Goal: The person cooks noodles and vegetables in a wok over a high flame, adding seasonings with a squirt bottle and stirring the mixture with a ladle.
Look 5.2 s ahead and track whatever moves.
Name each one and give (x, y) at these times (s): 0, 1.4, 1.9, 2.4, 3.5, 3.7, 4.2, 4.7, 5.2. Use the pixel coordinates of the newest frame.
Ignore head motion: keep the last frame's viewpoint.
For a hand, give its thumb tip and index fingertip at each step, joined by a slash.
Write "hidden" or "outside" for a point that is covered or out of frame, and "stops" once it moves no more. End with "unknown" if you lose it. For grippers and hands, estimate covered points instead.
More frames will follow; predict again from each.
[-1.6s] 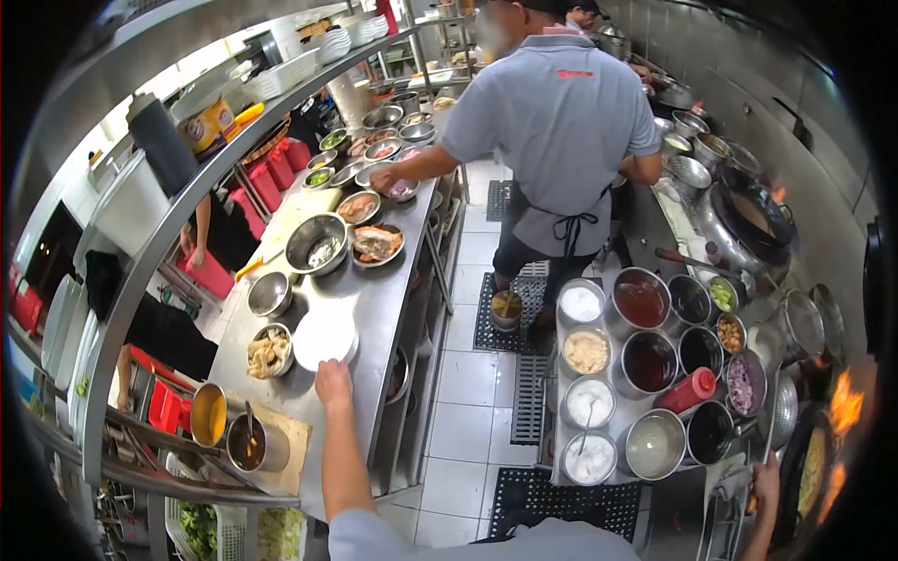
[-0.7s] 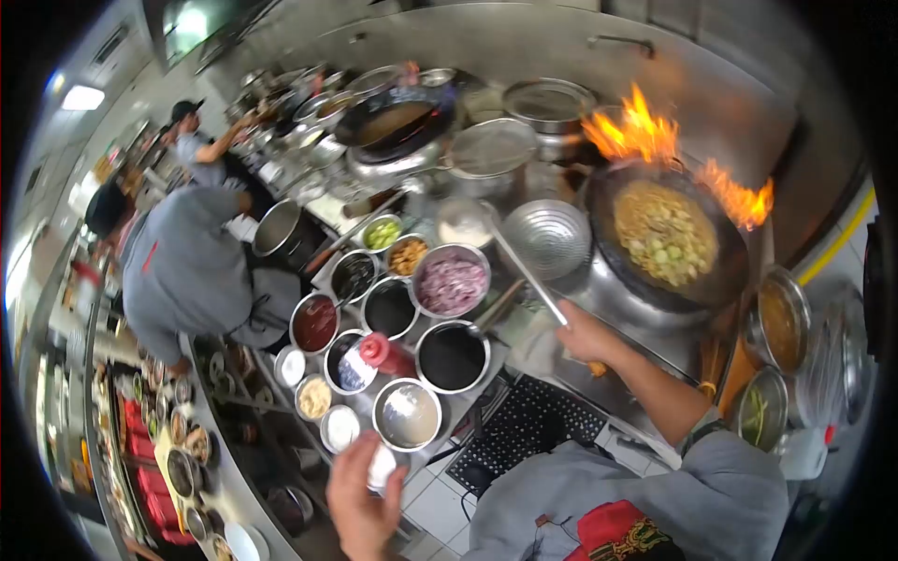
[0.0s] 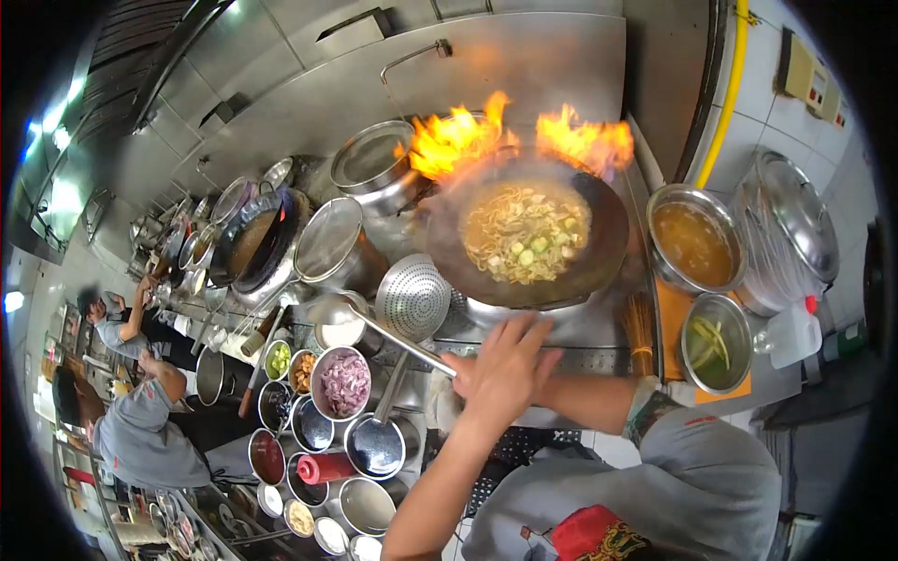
long steel ladle with wooden grip: (393, 337) (386, 344) (391, 334) (389, 360) (382, 356) (377, 357) (374, 352) stops
left hand: (550, 358)/(543, 325) (422, 401)/(415, 395) (420, 425)/(400, 414) (460, 509)/(473, 501) (459, 524)/(469, 523) (466, 536)/(475, 534) (461, 539)/(460, 534) stops
right hand: (456, 385)/(444, 365) (447, 371)/(433, 354) (450, 360)/(434, 338) (437, 395)/(424, 374) (428, 399)/(426, 383) (428, 404)/(423, 390) (425, 406)/(422, 393) stops

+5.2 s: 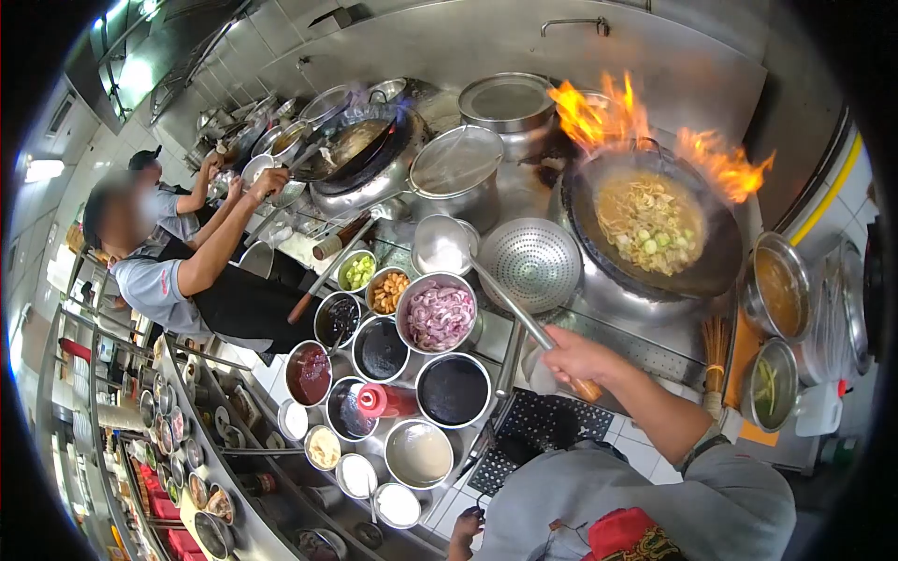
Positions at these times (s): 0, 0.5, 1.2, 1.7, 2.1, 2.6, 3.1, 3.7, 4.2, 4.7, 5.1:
long steel ladle with wooden grip: (498, 289) (501, 289) (500, 294) (499, 295) (498, 292) (608, 268) (727, 255) (739, 265) (713, 261) (728, 267) (725, 254)
left hand: (483, 514)/(481, 505) (480, 519)/(481, 507) (481, 525)/(481, 512) (475, 532)/(478, 520) (477, 531)/(478, 523) (478, 503)/(473, 502) (696, 329)/(691, 301) (691, 308)/(678, 306) (693, 309)/(680, 306) (692, 308)/(678, 303) (679, 346)/(678, 307)
right hand: (540, 359)/(539, 349) (543, 361)/(538, 349) (543, 368)/(544, 356) (536, 369)/(534, 357) (535, 360)/(529, 352) (670, 340)/(638, 335) (746, 321)/(742, 296) (754, 328)/(748, 302) (734, 332)/(729, 308) (746, 339)/(745, 310) (749, 348)/(748, 315)

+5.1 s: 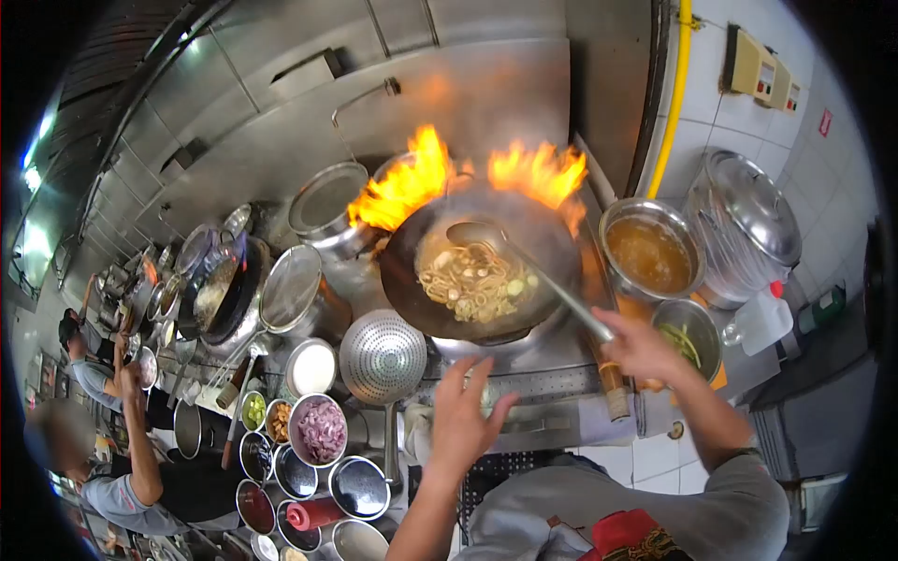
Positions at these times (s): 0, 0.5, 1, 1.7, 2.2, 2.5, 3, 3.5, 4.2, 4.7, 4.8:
long steel ladle with wooden grip: (540, 275) (537, 282) (514, 270) (550, 270) (571, 293) (560, 274) (368, 358) (336, 396) (352, 379) (524, 283) (535, 278)
left hand: (508, 397)/(486, 364) (428, 479)/(414, 463) (417, 472)/(408, 458) (520, 348)/(507, 341) (525, 341)/(513, 342) (496, 406)/(476, 377) (406, 495)/(387, 480) (384, 518)/(370, 508) (392, 509)/(379, 498) (497, 389)/(486, 365) (518, 359)/(507, 339)
right hand: (608, 351)/(597, 318) (610, 340)/(587, 307) (588, 329)/(569, 298) (610, 336)/(597, 304) (668, 348)/(645, 315) (605, 342)/(599, 306) (458, 420)/(441, 384) (400, 440)/(390, 414) (427, 409)/(411, 398) (578, 343)/(569, 314) (584, 337)/(575, 306)

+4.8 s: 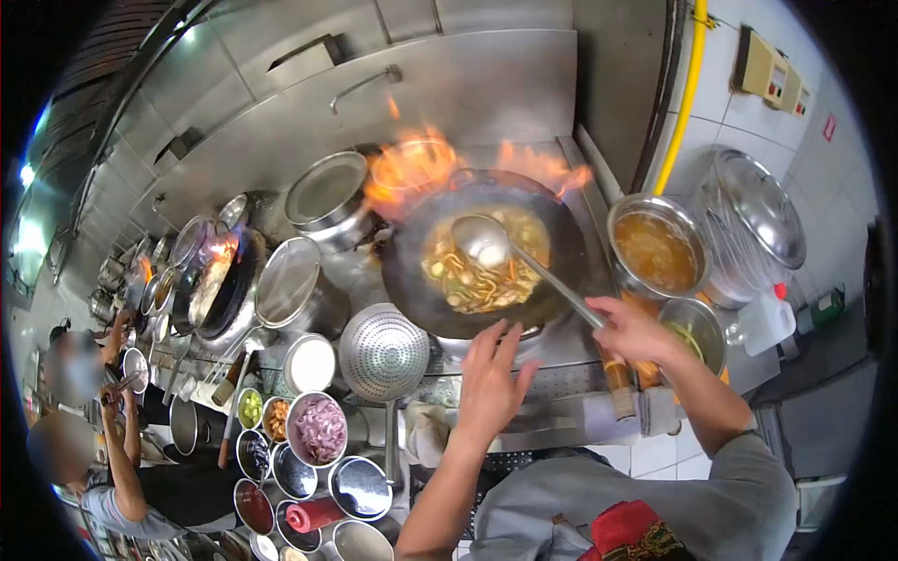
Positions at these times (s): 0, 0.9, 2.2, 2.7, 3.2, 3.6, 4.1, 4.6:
long steel ladle with wooden grip: (544, 275) (561, 289) (531, 266) (536, 286) (576, 268) (552, 280) (551, 284) (558, 270)
left hand: (528, 360)/(518, 339) (536, 345)/(527, 347) (527, 341)/(518, 342) (522, 342)/(514, 343) (502, 407)/(485, 381) (471, 459)/(457, 441) (456, 468)/(448, 454) (453, 462)/(444, 450)
right hand: (594, 336)/(585, 304) (620, 345)/(607, 313) (583, 329)/(574, 297) (605, 343)/(593, 313) (631, 344)/(625, 313) (613, 364)/(605, 334) (609, 350)/(599, 319) (606, 336)/(599, 304)

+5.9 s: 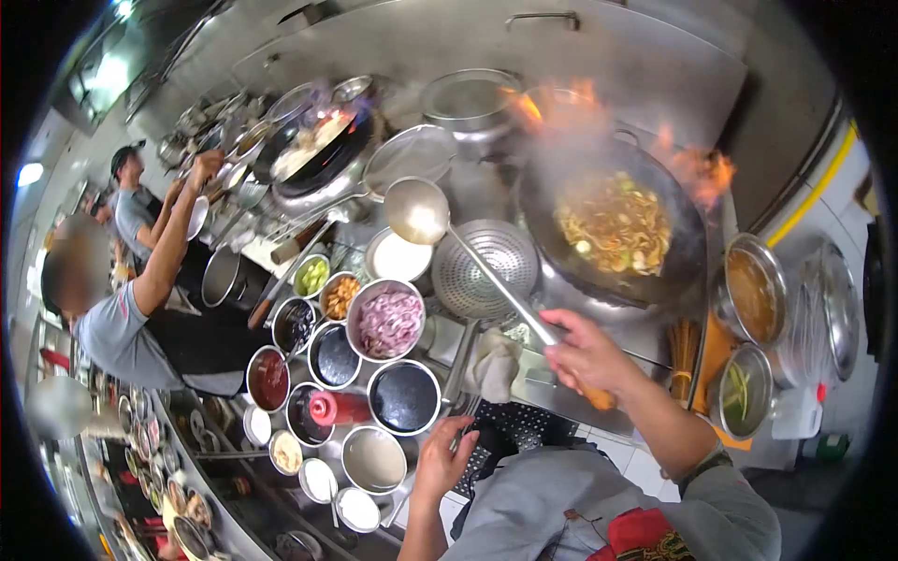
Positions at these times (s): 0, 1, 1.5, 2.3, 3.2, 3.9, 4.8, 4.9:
long steel ladle with wooden grip: (485, 269) (598, 252) (669, 263) (681, 277) (700, 273) (677, 272) (742, 473) (742, 474)
left hand: (475, 436)/(469, 425) (472, 428)/(467, 416) (524, 413)/(522, 401) (645, 316)/(638, 310) (645, 313)/(638, 307) (576, 408)/(577, 382) (605, 432)/(615, 418) (603, 434)/(613, 420)
right hand: (549, 355)/(540, 320) (662, 354)/(648, 325) (695, 343)/(694, 317) (709, 352)/(706, 325) (713, 341)/(712, 314) (705, 354)/(704, 322) (701, 546)/(718, 525) (701, 543)/(717, 523)

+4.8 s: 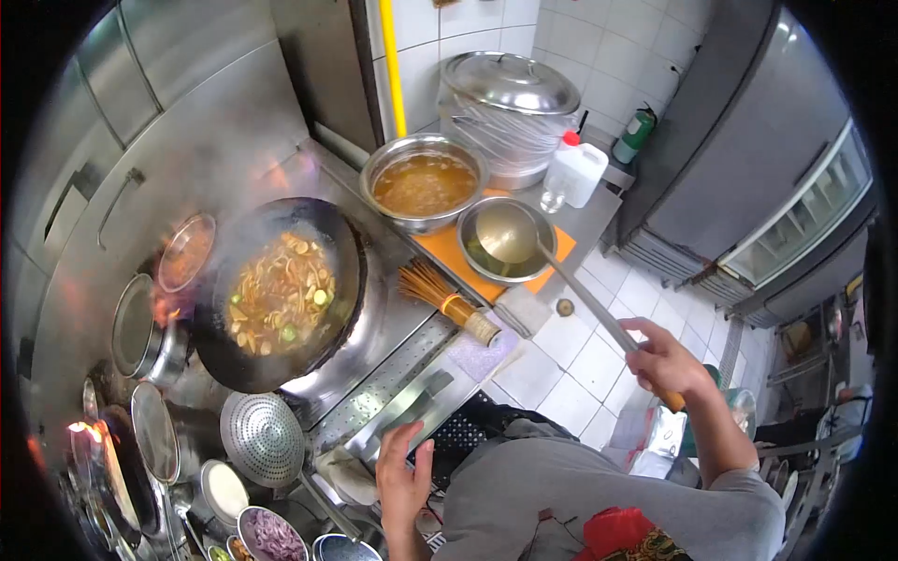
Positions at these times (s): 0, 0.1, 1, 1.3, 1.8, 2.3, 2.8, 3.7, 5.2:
long steel ladle with wooden grip: (578, 289) (579, 288) (349, 259) (334, 281) (332, 253) (312, 274) (338, 273) (326, 252) (351, 255)
left hand: (428, 445)/(419, 429) (428, 447)/(420, 431) (411, 474)/(395, 464) (415, 498)/(398, 492) (427, 485)/(410, 481) (428, 464)/(408, 459) (358, 348)/(351, 357) (461, 433)/(438, 433) (349, 343)/(338, 352)
right hand: (633, 362)/(624, 329) (629, 361)/(620, 329) (417, 303)/(402, 281) (413, 299)/(393, 284) (403, 277)/(383, 262) (382, 292)/(365, 276) (438, 275)/(409, 263) (409, 274)/(388, 256) (437, 263)/(406, 250)

